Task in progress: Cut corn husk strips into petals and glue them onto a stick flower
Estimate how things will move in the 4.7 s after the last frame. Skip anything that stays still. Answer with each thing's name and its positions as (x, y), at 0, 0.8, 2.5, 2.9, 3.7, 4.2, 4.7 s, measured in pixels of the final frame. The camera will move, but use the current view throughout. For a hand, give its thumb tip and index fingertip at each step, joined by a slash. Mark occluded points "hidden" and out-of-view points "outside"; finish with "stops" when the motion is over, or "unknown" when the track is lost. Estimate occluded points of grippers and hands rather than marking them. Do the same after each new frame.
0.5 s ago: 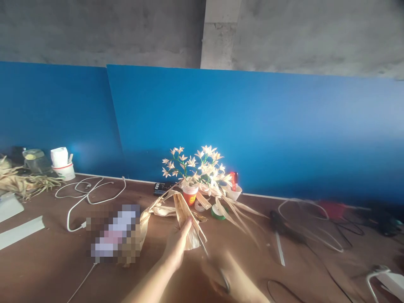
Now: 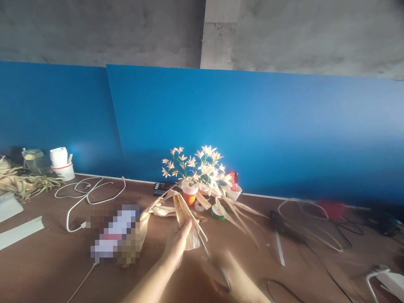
left hand: (193, 216)/(198, 221) (195, 218)/(200, 225) (195, 218)/(198, 223) (192, 217)/(196, 220) (186, 215)/(190, 214) (188, 217)/(191, 214) (196, 221)/(200, 231)
right hand: (201, 266)/(205, 275) (204, 272)/(211, 286) (207, 284)/(210, 290) (207, 281)/(212, 287) (205, 270)/(207, 280) (205, 263)/(209, 274) (204, 263)/(205, 266)

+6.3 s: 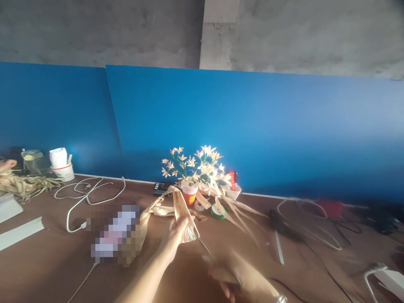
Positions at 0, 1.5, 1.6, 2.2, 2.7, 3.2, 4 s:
metal scissors: (215, 258) (211, 259) (212, 258) (209, 256) stops
left hand: (191, 215)/(193, 218) (194, 219)/(197, 223) (190, 215)/(194, 219) (187, 217)/(185, 221) (191, 219)/(190, 220) (190, 219)/(189, 220) (186, 217)/(186, 218)
right hand: (215, 278)/(211, 280) (209, 273)/(210, 281) (211, 274)/(210, 279) (202, 269)/(204, 280) (200, 259)/(203, 273) (201, 257)/(208, 272) (199, 261)/(203, 275)

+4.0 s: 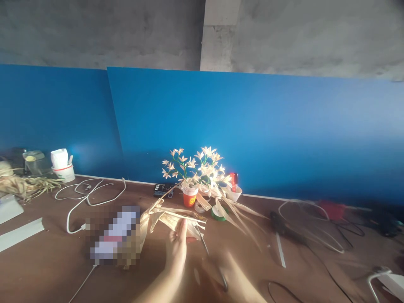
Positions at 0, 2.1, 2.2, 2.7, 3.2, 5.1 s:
pale corn husk piece: (181, 222) (188, 222) (188, 222) (188, 225) (189, 226) (186, 220)
left hand: (186, 219)/(186, 219) (193, 218)/(194, 226) (194, 219)/(194, 226) (196, 224)/(194, 233) (196, 223)/(193, 233) (195, 222)/(195, 224)
right hand: (200, 264)/(204, 278) (205, 271)/(211, 287) (206, 271)/(212, 287) unknown

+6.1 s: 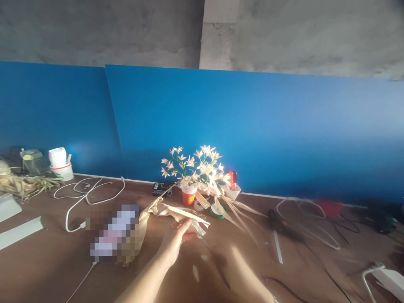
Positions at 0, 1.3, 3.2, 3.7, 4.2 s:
pale corn husk piece: (185, 218) (183, 216) (182, 215) (192, 224) (192, 229)
metal scissors: hidden (212, 255) (213, 255) (220, 239) (223, 237)
left hand: (193, 218)/(194, 217) (189, 216)/(186, 216) (187, 217)/(185, 219) (199, 226)/(196, 226) (205, 231)/(207, 231)

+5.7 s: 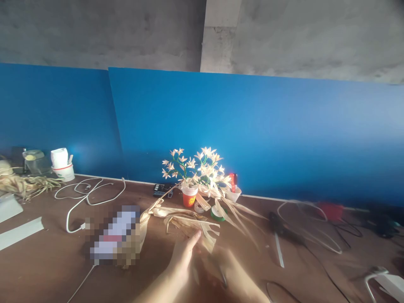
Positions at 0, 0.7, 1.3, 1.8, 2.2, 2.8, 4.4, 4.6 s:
pale corn husk piece: hidden (195, 229) (185, 222) (200, 233) (194, 229) (182, 218) (190, 221) (191, 221)
metal scissors: (214, 259) (215, 260) (217, 253) (226, 234) (223, 239) (214, 255) hidden (215, 257)
right hand: (205, 263)/(205, 267) (207, 260)/(208, 270) (212, 266)/(211, 266) (216, 246)/(216, 235) (215, 248)/(215, 239) (210, 264)/(207, 270) unknown

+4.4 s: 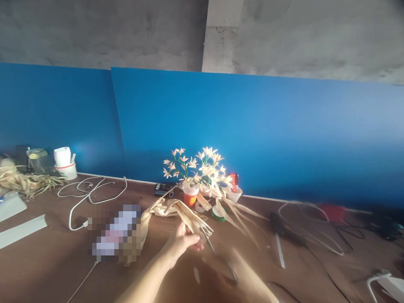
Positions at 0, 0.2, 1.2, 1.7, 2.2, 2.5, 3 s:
pale corn husk piece: (191, 221) (191, 221) (193, 224) (194, 225) (194, 226) (195, 229) (195, 233)
metal scissors: hidden (216, 256) hidden hidden (215, 262) (215, 264) (215, 266)
left hand: (200, 237)/(197, 228) (199, 237)/(197, 229) (198, 241)/(197, 231) (199, 241)/(197, 234) (199, 246)/(198, 236) (197, 249)/(198, 238) (197, 256)/(199, 246)

